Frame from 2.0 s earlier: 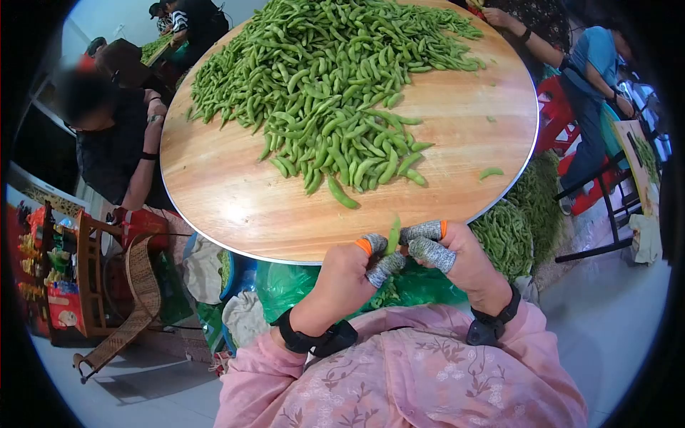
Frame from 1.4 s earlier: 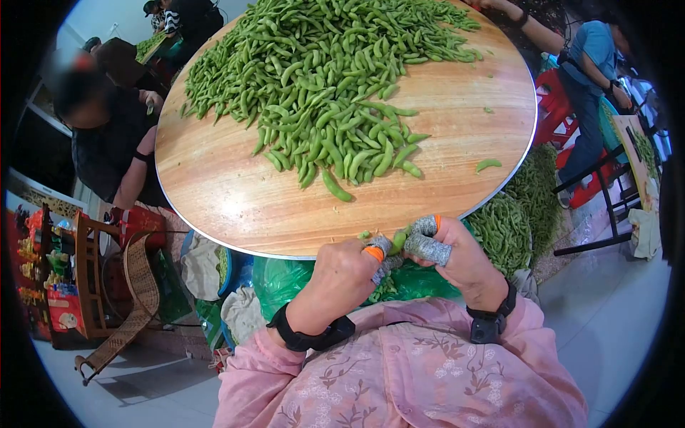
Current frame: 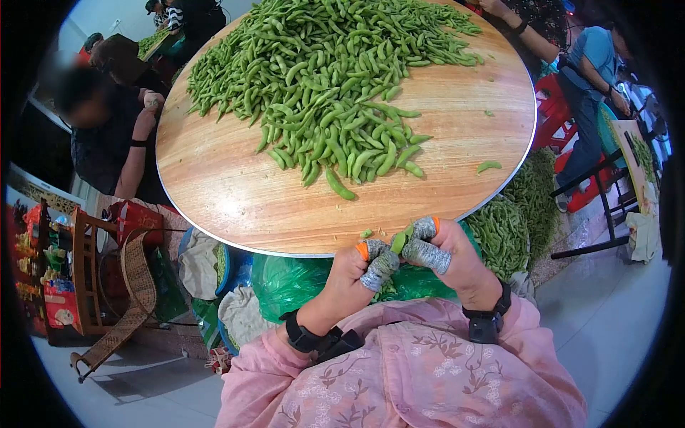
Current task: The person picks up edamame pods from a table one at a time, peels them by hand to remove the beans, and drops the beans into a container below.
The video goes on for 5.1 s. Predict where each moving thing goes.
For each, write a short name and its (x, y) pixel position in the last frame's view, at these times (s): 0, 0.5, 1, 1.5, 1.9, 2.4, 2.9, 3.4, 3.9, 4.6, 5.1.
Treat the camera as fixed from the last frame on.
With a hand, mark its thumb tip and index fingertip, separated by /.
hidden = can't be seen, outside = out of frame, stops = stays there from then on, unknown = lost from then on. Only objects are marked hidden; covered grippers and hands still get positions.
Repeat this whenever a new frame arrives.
green edamame pod: (399, 242) (398, 241) (395, 239) (388, 231) (393, 238) (389, 236) (382, 236) (378, 240) (406, 230) hidden hidden
left hand: (398, 264)/(402, 249) (399, 258)/(398, 239) (398, 249)/(392, 248) (375, 232)/(386, 251) (390, 254)/(390, 246) (368, 261)/(381, 239) (378, 249)/(385, 252) (375, 236)/(387, 249) (397, 244)/(403, 244) (388, 233)/(367, 224) (331, 201)/(320, 203)
right hand: (408, 249)/(396, 246) (406, 251)/(396, 245) (405, 247)/(396, 243) (403, 248)/(398, 241) (405, 242)/(395, 240) (400, 247)/(392, 246) (391, 255)/(384, 245) (395, 248)/(387, 241) (421, 241)/(417, 232) (502, 227)/(503, 221) (428, 242)/(421, 230)

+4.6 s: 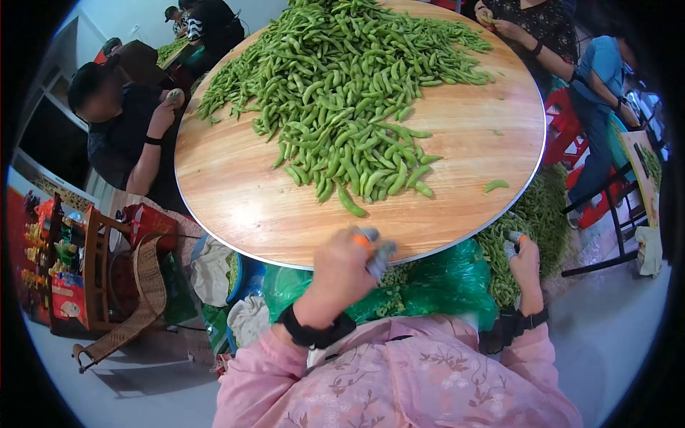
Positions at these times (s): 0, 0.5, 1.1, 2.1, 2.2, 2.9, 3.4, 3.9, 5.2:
green edamame pod: (349, 203) (351, 202) (391, 242) (398, 244) (401, 242) (394, 252) (407, 240) (409, 252) (412, 247)
left hand: (395, 250)/(376, 241) (343, 218)/(333, 219) (383, 258)/(387, 265) (384, 255)/(387, 256) (385, 251)/(388, 254) (390, 253)/(394, 244) (396, 263)/(398, 256) (391, 261)/(401, 273) (398, 275)/(400, 271)
right hand: (509, 245)/(510, 240) (433, 260)/(427, 248) (407, 250)/(400, 259) (408, 254)/(401, 253) (407, 254)/(401, 253) (407, 267)/(404, 261) (421, 246)/(414, 249) (418, 252)/(404, 240) (408, 263)/(400, 259)

